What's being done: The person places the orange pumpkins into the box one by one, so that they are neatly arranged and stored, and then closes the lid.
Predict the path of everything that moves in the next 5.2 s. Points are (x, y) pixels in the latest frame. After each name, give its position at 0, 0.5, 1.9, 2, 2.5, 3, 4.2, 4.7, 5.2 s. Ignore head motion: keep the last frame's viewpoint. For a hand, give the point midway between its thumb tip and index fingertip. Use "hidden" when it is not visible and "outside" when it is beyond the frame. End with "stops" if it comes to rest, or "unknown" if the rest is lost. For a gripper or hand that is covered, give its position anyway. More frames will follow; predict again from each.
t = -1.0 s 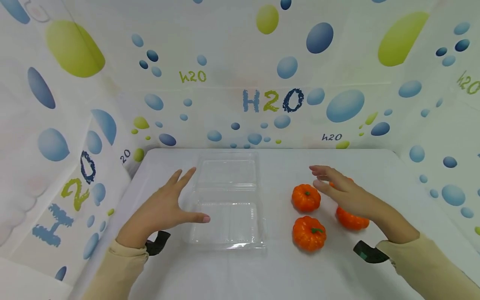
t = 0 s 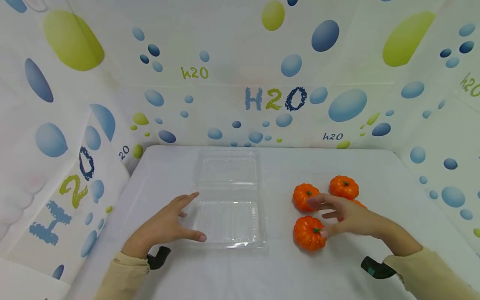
small orange pumpkin: (310, 233) (310, 233) (305, 235) (303, 235) (296, 229) (286, 227) (233, 194) (219, 196) (217, 201)
right hand: (308, 216) (306, 226) (297, 231) (296, 231) (294, 223) (283, 219) (237, 192) (222, 191) (216, 198)

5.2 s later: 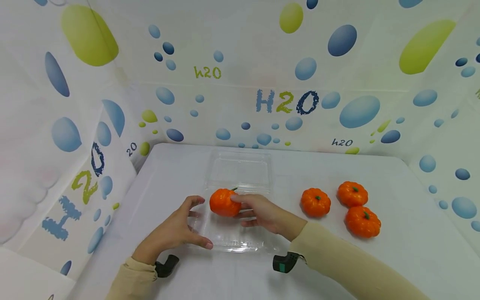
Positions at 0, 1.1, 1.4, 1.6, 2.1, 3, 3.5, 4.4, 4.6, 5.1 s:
small orange pumpkin: (226, 203) (223, 205) (221, 205) (220, 205) (219, 207) (216, 224) (216, 224) (219, 214) (219, 212) (219, 210)
right hand: (225, 199) (224, 201) (222, 203) (222, 204) (225, 206) (215, 224) (213, 224) (220, 213) stops

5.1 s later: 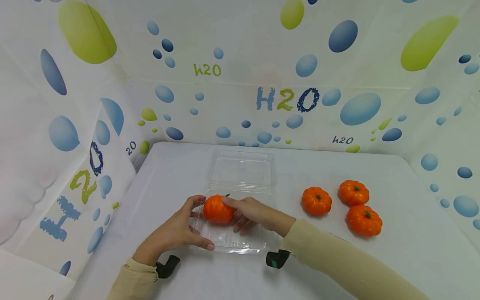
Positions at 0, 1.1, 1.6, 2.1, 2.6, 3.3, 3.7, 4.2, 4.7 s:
right hand: (220, 209) (226, 201) (239, 202) (277, 204) (313, 183) (313, 189) (312, 197) (309, 201) (306, 203)

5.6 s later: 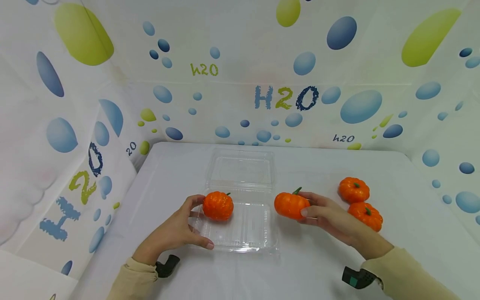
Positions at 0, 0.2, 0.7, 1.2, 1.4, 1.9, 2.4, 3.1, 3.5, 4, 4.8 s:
small orange pumpkin: (292, 206) (284, 207) (275, 202) (262, 202) (256, 204) (250, 205) (250, 208) (251, 210) stops
right hand: (293, 202) (287, 202) (280, 197) (265, 196) (258, 197) (252, 199) (251, 203) (254, 203) (252, 205) (253, 208) (283, 215)

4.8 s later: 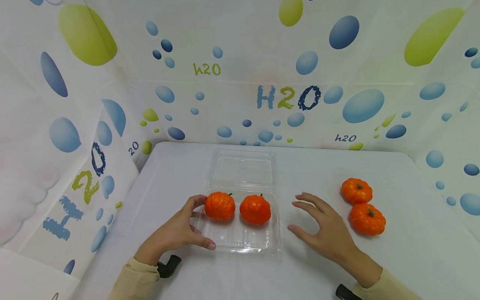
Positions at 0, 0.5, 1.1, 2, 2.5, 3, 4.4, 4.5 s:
small orange pumpkin: (367, 219) (367, 219) (367, 219) (365, 220) (350, 228) (322, 230) (242, 219) (237, 221)
right hand: (285, 215) (333, 219) (368, 214) (357, 223) (341, 229) (317, 228) (247, 214) (242, 216)

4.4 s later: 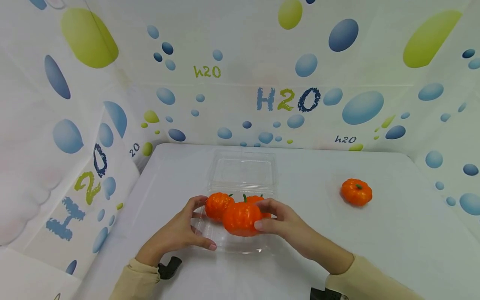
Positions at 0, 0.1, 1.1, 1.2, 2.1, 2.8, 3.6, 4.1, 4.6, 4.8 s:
small orange pumpkin: (242, 219) (238, 221) (220, 227) stops
right hand: (247, 214) (242, 216) (223, 223) (222, 224) (219, 231) (238, 237) (302, 200) (348, 170) (364, 158) (361, 165)

